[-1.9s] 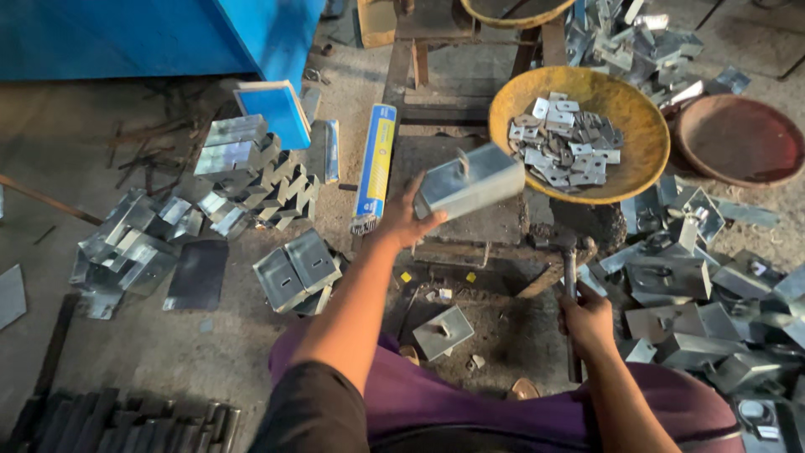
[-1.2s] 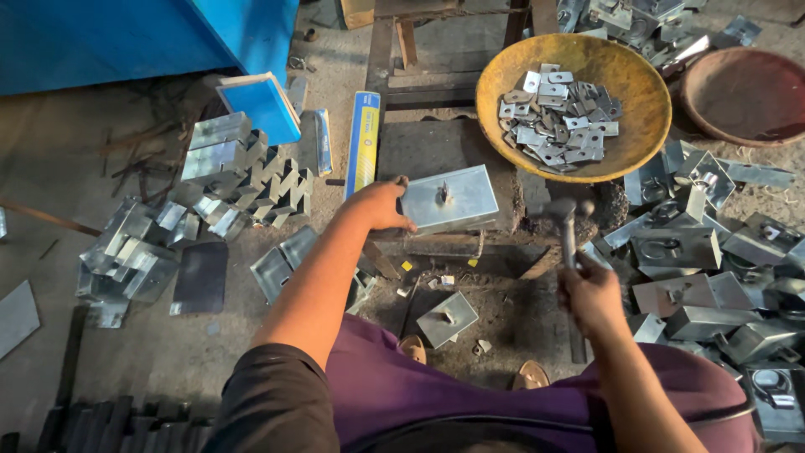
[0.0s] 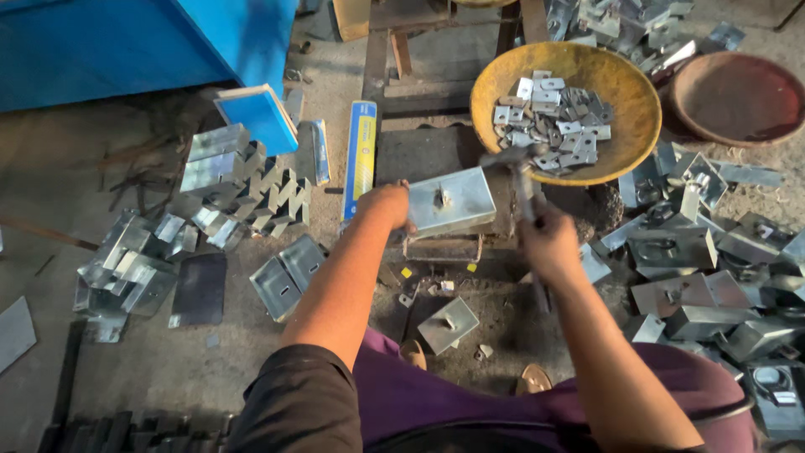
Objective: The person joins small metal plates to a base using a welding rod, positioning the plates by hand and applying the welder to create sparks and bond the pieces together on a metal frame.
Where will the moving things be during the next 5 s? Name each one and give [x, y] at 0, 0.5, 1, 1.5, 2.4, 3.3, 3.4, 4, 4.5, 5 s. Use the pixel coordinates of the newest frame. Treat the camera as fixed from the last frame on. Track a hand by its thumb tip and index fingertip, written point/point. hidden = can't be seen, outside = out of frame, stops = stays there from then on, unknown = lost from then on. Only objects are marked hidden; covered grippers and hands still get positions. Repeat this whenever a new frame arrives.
rectangular galvanized metal box: [448, 203] [445, 202] [438, 207] [400, 200] stops
ball-peen hammer: [528, 211] [567, 246] [586, 238] [571, 236] stops
small metal plate with hole: [406, 299] [406, 299] [406, 299] hidden hidden hidden [393, 327] [420, 286] [414, 229] [388, 223]
black electrode holder with cable: hidden hidden hidden hidden hidden hidden hidden hidden outside [469, 241]
left hand: [411, 233]/[401, 179] [411, 231]/[400, 180] [403, 236]/[391, 201] [388, 330]/[381, 326] [404, 350]/[397, 346] [396, 338]/[394, 330] [392, 329]/[391, 321] [423, 274]/[413, 268] [409, 230]/[410, 237] [388, 230]/[395, 236]
right hand: [520, 219]/[520, 205] [576, 262]/[576, 237] [581, 247]/[589, 229] [417, 287]/[409, 283] [451, 316]/[447, 307] [432, 263]/[434, 250] [504, 243]/[512, 220] outside outside [450, 282]/[483, 234]

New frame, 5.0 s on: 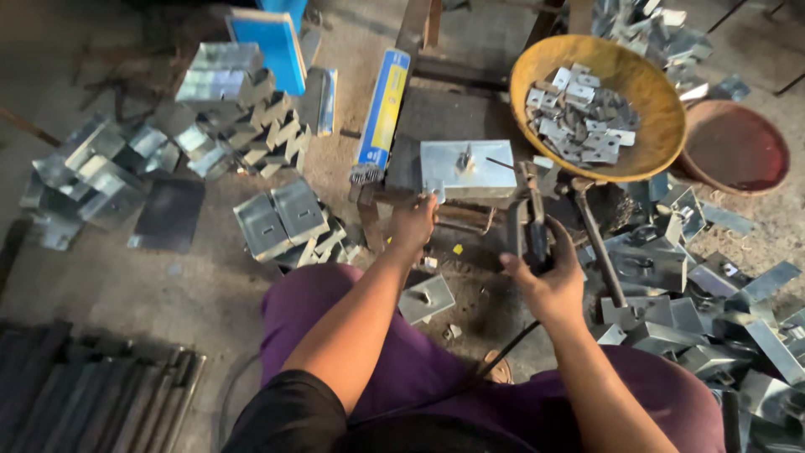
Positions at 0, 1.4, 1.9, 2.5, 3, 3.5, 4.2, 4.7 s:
small metal plate with hole: [435, 191] hidden hidden hidden hidden [457, 209] stops
black electrode holder with cable: [533, 224] [494, 229] [496, 231] [494, 234] [497, 234] [507, 246] [471, 254] [461, 246]
left hand: [432, 197]/[436, 204] [431, 210]/[430, 207] [433, 204]/[437, 214] [432, 202]/[436, 213] [436, 199]/[438, 213] [411, 182]/[414, 197] [302, 158]/[327, 160] [312, 152]/[328, 158]
right hand: [509, 257]/[545, 221] [475, 258]/[498, 224] [479, 259]/[498, 227] [477, 267]/[502, 230] [483, 266]/[509, 237] [496, 261]/[497, 240] [467, 275]/[456, 247] [466, 264]/[464, 240]

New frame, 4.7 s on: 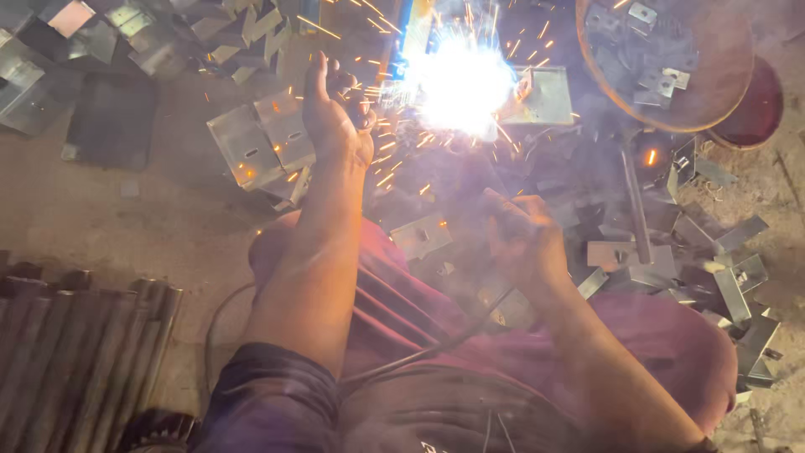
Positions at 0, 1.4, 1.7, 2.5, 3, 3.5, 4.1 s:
rectangular galvanized metal box: [518, 98] [518, 98] [518, 98] [539, 134] [514, 139] [503, 120] [503, 120]
small metal plate with hole: hidden hidden hidden hidden hidden [469, 208] [483, 188]
black electrode holder with cable: [493, 195] [494, 192] [498, 176] [775, 160] [750, 163] [687, 175] [634, 176]
short welding rod stub: hidden hidden hidden outside [791, 86] hidden hidden
left hand: [315, 55]/[333, 66] [326, 57]/[343, 69] [331, 61]/[340, 62] [536, 105]/[525, 107] [525, 117]/[499, 111] [465, 196]/[459, 182] [492, 196]/[488, 190]
right hand: [497, 216]/[497, 188] [497, 221]/[492, 191] [516, 209]/[524, 182] [770, 192]/[751, 180] [753, 190]/[734, 173] [705, 188]/[681, 182] [653, 188]/[632, 183]

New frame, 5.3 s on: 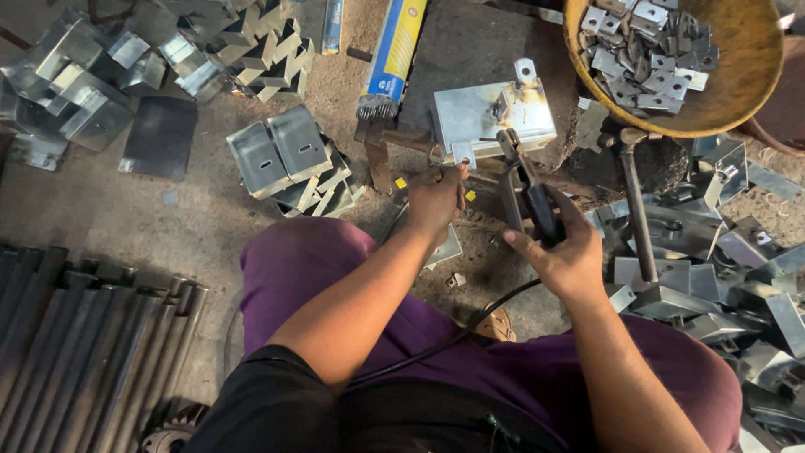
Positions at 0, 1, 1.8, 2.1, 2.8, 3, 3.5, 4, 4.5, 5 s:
small metal plate with hole: [463, 154] hidden hidden hidden hidden [466, 155] [491, 156] stops
black electrode holder with cable: [531, 191] [527, 194] [528, 194] [525, 195] [540, 170] [545, 161] [479, 203] [493, 217] [484, 212] [488, 212]
left hand: [462, 168]/[466, 179] [463, 164]/[463, 180] [459, 165]/[461, 175] [458, 163]/[461, 175] [459, 162]/[461, 178] [466, 165]/[466, 185] [482, 275]/[480, 266] [480, 270]/[475, 261] stops
right hand: [508, 234]/[543, 193] [518, 227]/[533, 192] [516, 229]/[532, 189] [512, 231]/[529, 193] [522, 224]/[534, 189] [537, 219]/[545, 184] [493, 251]/[486, 229] [494, 244]/[490, 218] [499, 241]/[493, 214] [500, 239]/[495, 214]

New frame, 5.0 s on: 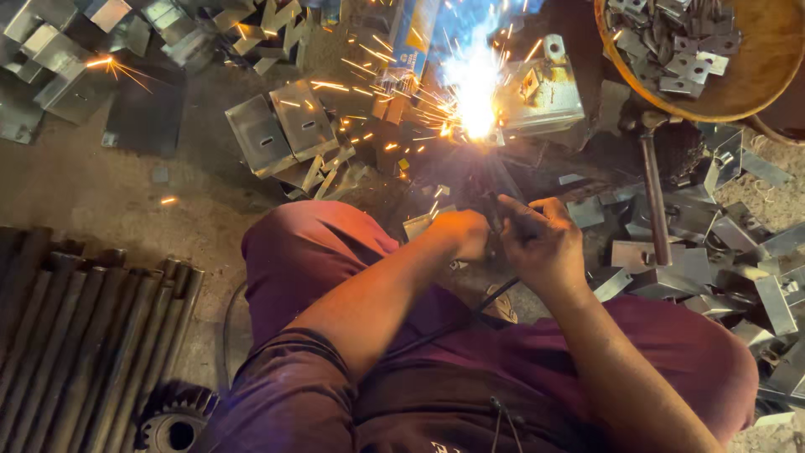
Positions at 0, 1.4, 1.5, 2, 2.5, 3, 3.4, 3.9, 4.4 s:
black electrode holder with cable: [497, 195] [615, 150] [607, 153] [596, 154] [622, 173] [683, 208] [666, 206] [650, 200] [651, 198]
long welding rod: hidden hidden hidden hidden [394, 125] [361, 191] [537, 198] [536, 205] [509, 216]
left hand: [480, 250]/[476, 244] [399, 103]/[387, 112] [395, 100]/[386, 109] [393, 104]/[387, 107] [398, 173]/[369, 175] [352, 220]/[330, 232] [528, 196]/[527, 184] [569, 216]/[567, 206] [564, 216]/[560, 209]
right hand: [509, 222]/[504, 198] [613, 198]/[611, 155] [595, 202]/[600, 155] [579, 198]/[594, 153] [597, 218]/[626, 155] [660, 223]/[698, 195] [641, 223]/[685, 188] [631, 224]/[648, 209] [628, 224]/[643, 202]

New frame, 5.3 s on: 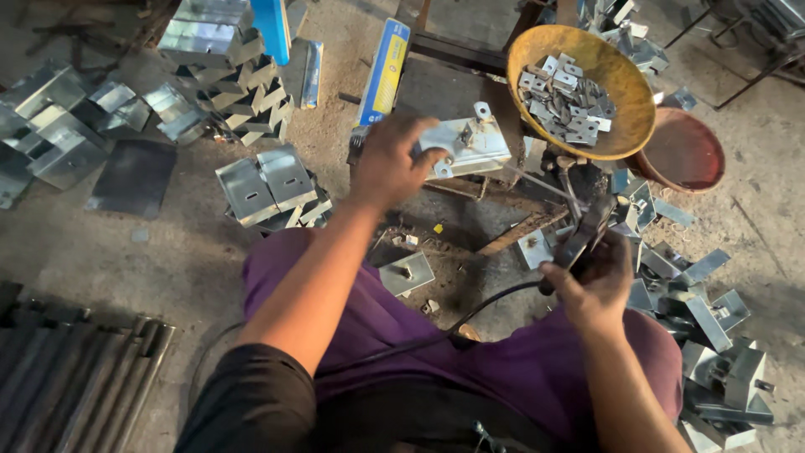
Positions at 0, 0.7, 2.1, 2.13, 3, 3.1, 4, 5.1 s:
black electrode holder with cable: [582, 239] [510, 258] [513, 254] [501, 258] [543, 251] [573, 237] [568, 246] [554, 258]
long welding rod: [535, 180] [472, 176] [477, 193] [468, 181] [513, 159] [518, 157] [518, 173] [504, 191]
left hand: [435, 149]/[424, 128] [362, 132]/[355, 135] [365, 139]/[357, 140] [365, 139]/[357, 140] [367, 141]/[358, 142] stops
right hand: [543, 266]/[582, 226] [494, 276]/[523, 234] [497, 274]/[532, 228] [497, 278]/[524, 234] [510, 263]/[544, 226] [526, 252]/[568, 223] [530, 259]/[560, 235] [518, 267]/[566, 225]

